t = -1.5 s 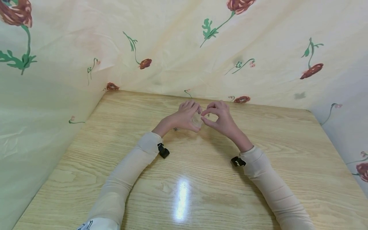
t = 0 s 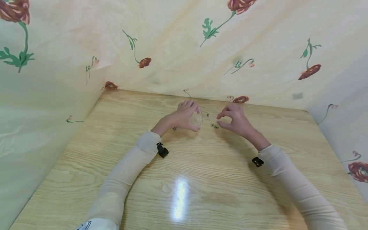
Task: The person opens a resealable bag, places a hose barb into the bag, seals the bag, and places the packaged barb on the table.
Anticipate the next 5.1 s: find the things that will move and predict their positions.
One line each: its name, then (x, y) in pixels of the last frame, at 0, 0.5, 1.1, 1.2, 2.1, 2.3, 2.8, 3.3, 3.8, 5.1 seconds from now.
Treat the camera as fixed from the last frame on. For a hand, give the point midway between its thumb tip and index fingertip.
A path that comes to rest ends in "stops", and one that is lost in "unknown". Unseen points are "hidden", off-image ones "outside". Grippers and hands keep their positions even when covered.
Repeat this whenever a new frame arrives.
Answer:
right hand: (224, 122) (223, 126) (224, 126) (224, 126) (223, 129) (223, 129) (224, 130) (224, 131) (224, 132) (227, 127)

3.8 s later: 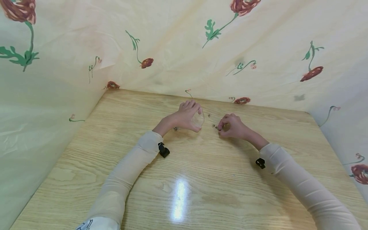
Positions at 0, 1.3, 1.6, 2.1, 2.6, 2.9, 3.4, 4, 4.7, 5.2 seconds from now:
small metal hose barb: (219, 132) (220, 127) (220, 125) (218, 122) (215, 119) (213, 117) (209, 113) (205, 114) (202, 116) (201, 116)
right hand: (225, 132) (228, 128) (228, 126) (225, 122) (222, 119) (220, 117) (216, 113) (211, 115) (209, 117) (208, 117)

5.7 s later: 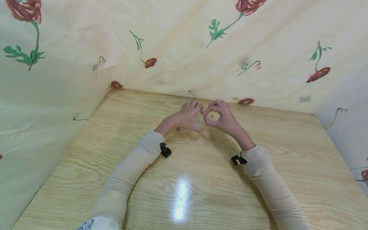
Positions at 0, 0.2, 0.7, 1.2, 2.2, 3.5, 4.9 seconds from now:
right hand: (211, 118) (210, 118) (210, 119) (209, 119) (213, 117) (226, 125) (225, 129)

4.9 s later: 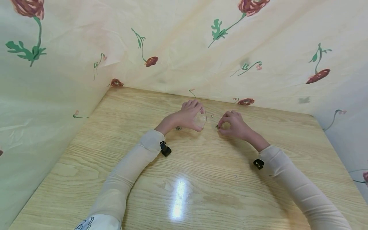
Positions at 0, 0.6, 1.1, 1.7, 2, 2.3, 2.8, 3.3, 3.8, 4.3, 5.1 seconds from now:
small metal hose barb: (219, 128) (219, 127) (219, 127) (219, 129) (219, 128) (219, 128) (217, 125) (216, 122) (213, 118) (212, 115) (209, 113)
right hand: (225, 129) (225, 130) (225, 130) (226, 131) (226, 130) (226, 129) (225, 126) (223, 122) (220, 119) (219, 116) (216, 113)

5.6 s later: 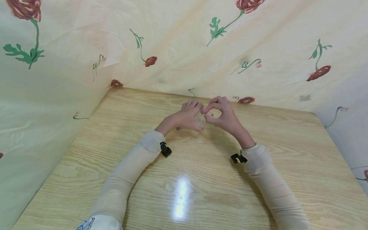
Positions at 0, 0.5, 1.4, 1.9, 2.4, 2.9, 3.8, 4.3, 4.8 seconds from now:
right hand: (211, 115) (210, 116) (209, 116) (210, 115) (217, 113) (223, 120) (224, 125) stops

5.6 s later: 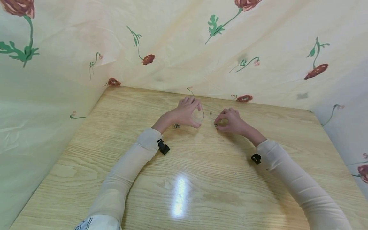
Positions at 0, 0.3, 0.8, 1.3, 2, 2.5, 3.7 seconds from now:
small metal hose barb: (216, 124) (216, 125) (216, 127) (216, 127) (212, 124) (211, 119) (207, 111)
right hand: (222, 126) (223, 127) (223, 128) (223, 129) (220, 126) (219, 120) (214, 112)

